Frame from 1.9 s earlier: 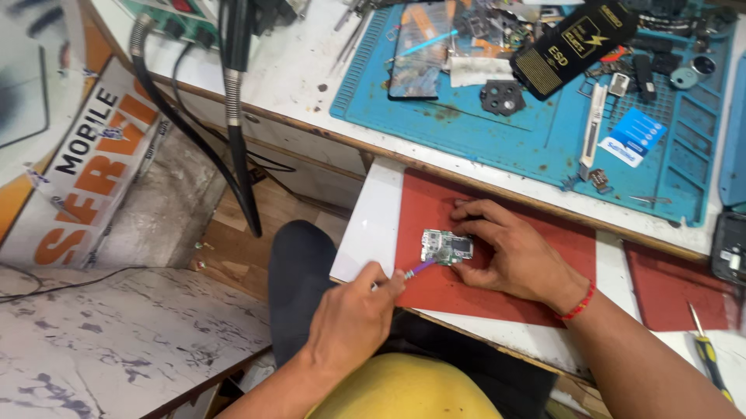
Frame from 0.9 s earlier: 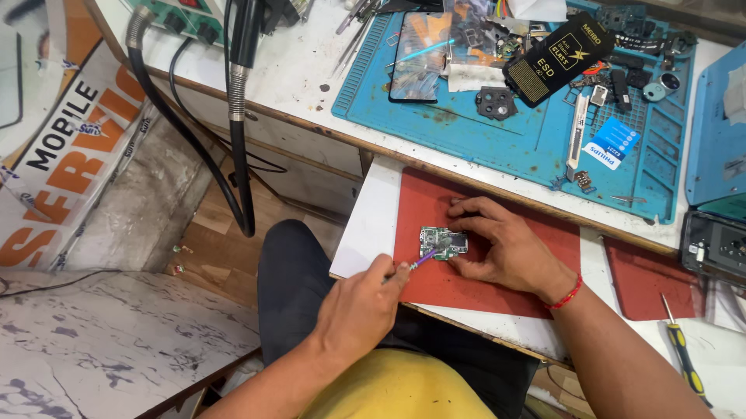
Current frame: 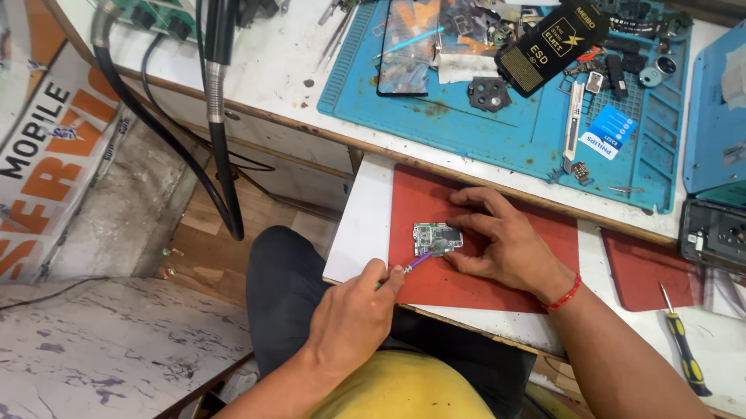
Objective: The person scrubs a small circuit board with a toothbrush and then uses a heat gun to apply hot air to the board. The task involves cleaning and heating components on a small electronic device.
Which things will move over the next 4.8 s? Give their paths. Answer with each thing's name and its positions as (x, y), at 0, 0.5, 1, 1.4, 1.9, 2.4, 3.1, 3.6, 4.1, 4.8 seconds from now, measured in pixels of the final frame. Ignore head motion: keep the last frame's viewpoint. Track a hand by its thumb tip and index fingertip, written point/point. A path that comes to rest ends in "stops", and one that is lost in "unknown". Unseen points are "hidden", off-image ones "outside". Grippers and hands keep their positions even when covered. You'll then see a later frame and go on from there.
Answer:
purple toothbrush: (406, 270) (397, 263) (392, 252) (404, 267) (392, 255) (396, 248) (398, 259) (405, 267) stops
left hand: (394, 283)/(401, 268) (386, 276)/(395, 263) (381, 272)/(388, 252) (386, 286)/(399, 265) (384, 269)/(389, 255) (384, 264)/(394, 250) (388, 277)/(395, 263) (389, 285)/(401, 261) (391, 286)/(403, 264) (386, 280)/(400, 263)

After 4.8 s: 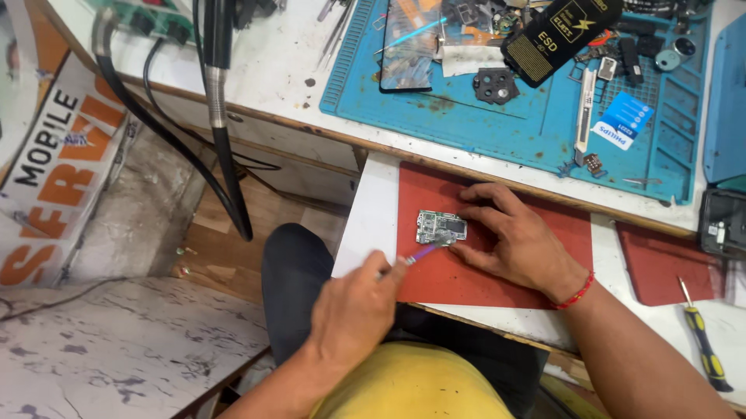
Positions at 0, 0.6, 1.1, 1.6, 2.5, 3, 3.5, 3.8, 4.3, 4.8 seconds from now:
purple toothbrush: (409, 261) (407, 250) (410, 251) (401, 249) (413, 257) (414, 255) (406, 245) (398, 233) (398, 243) (411, 252)
left hand: (391, 279)/(405, 261) (386, 269)/(400, 248) (388, 272)/(405, 248) (383, 265)/(396, 248) (398, 273)/(408, 257) (398, 271)/(408, 257) (389, 261)/(402, 246) (380, 252)/(393, 234) (379, 263)/(394, 242) (393, 266)/(403, 251)

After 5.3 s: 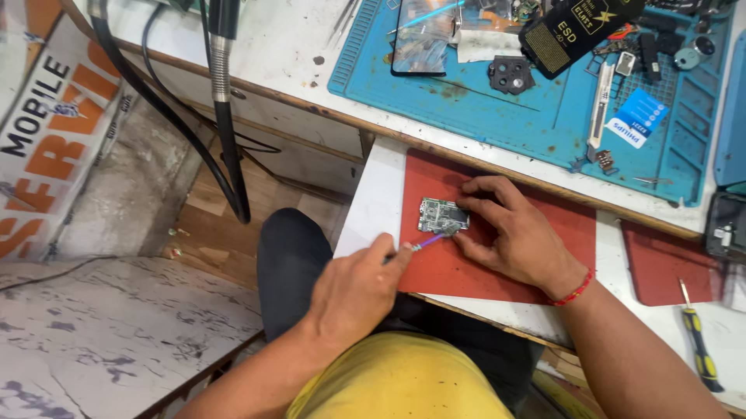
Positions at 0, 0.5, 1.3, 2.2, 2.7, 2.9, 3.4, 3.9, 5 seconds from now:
purple toothbrush: (415, 248) (411, 241) (403, 227) (403, 227) (400, 222) (410, 237) (402, 229) (395, 218) (414, 246)
left hand: (396, 261)/(410, 245) (387, 261)/(406, 238) (383, 247)/(397, 227) (382, 244)/(397, 226) (385, 239)/(394, 221) (388, 253)/(406, 237) (385, 247)/(396, 230) (380, 238)/(390, 220) (395, 261)/(407, 244)

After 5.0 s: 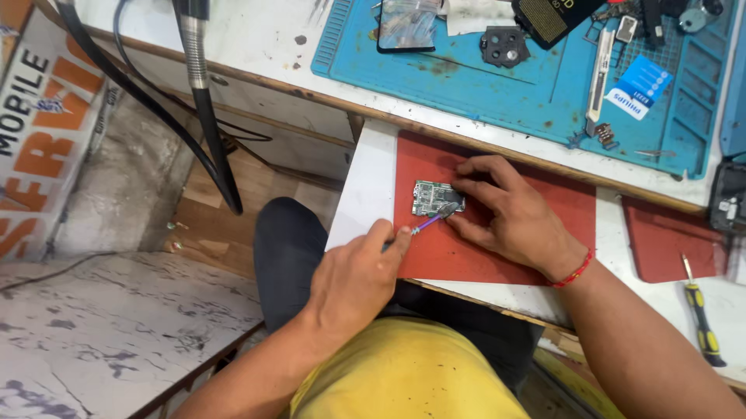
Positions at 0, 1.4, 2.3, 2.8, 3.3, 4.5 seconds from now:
purple toothbrush: (414, 230) (472, 197) (459, 202) (444, 235) (461, 213) (472, 201)
left hand: (395, 247)/(407, 228) (430, 227)/(410, 194) (426, 233)/(411, 202) (425, 232)/(408, 198) (428, 235)/(409, 203) (425, 229)/(407, 199)
right hand: (455, 225)/(455, 186) (486, 248)/(468, 201) (479, 241)/(461, 192) (482, 271)/(456, 212) (488, 258)/(466, 212) (491, 249)/(463, 203)

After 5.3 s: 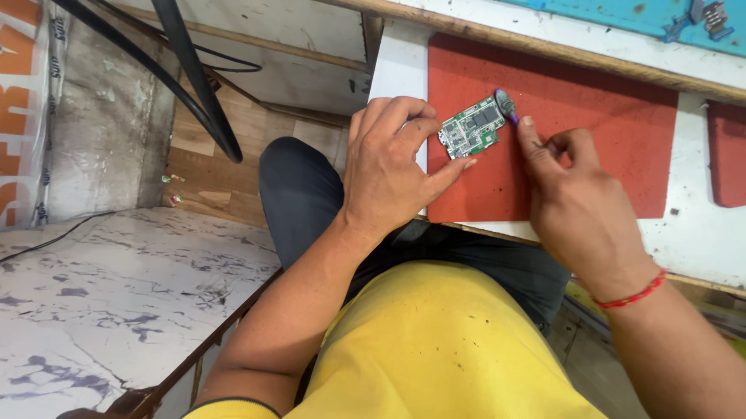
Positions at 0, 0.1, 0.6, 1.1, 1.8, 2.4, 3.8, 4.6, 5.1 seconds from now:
purple toothbrush: (523, 130) (531, 128) (500, 133) (478, 154) (469, 135) (485, 143) (482, 147) (481, 160) (468, 156)
small green circuit board: (471, 128) (468, 130) (461, 130) (464, 131) (459, 115) (465, 121) (455, 128) (452, 133) (461, 136)
left hand: (466, 161)/(438, 128) (466, 166)/(438, 132) (459, 170)/(431, 135) (454, 168)/(431, 135) (434, 154)/(421, 125) (457, 159)/(434, 125) (449, 166)/(425, 131) (444, 170)/(422, 131) (448, 172)/(427, 115)
right hand: (546, 173)/(519, 118) (552, 172)/(525, 119) (525, 175)/(491, 132) (524, 186)/(486, 138) (512, 171)/(477, 113) (517, 190)/(477, 139) (501, 180)/(475, 132) (509, 207)/(473, 156) (497, 206)/(463, 156)

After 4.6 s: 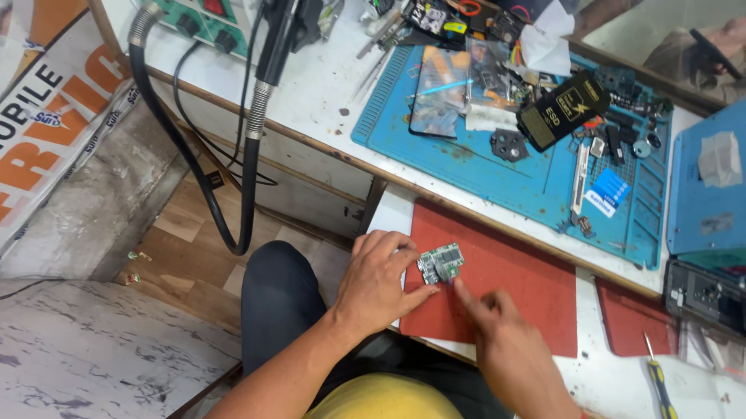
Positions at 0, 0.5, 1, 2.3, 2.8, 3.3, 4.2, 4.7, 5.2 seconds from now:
purple toothbrush: (459, 289) (450, 283) (454, 277) (463, 275) (474, 266) (468, 270) (464, 278) (527, 289) (542, 292)
black heat gun: (277, 35) (277, 35) (277, 35) (277, 35) (277, 35) (277, 35) (277, 35) (277, 35) (277, 11)
left hand: (431, 292)/(418, 258) (434, 294)/(423, 247) (441, 289)/(425, 254) (439, 292)/(426, 256) (443, 294)/(427, 261) (442, 291)/(427, 258) (444, 290)/(427, 255) (452, 288)/(434, 244) (254, 55)/(246, 56)
right hand: (479, 332)/(454, 284) (469, 329)/(446, 283) (473, 311)/(452, 264) (484, 304)/(465, 261) (487, 301)/(469, 257) (492, 314)/(468, 262) (492, 311)/(471, 261) (534, 312)/(534, 285) (545, 326)/(567, 303)

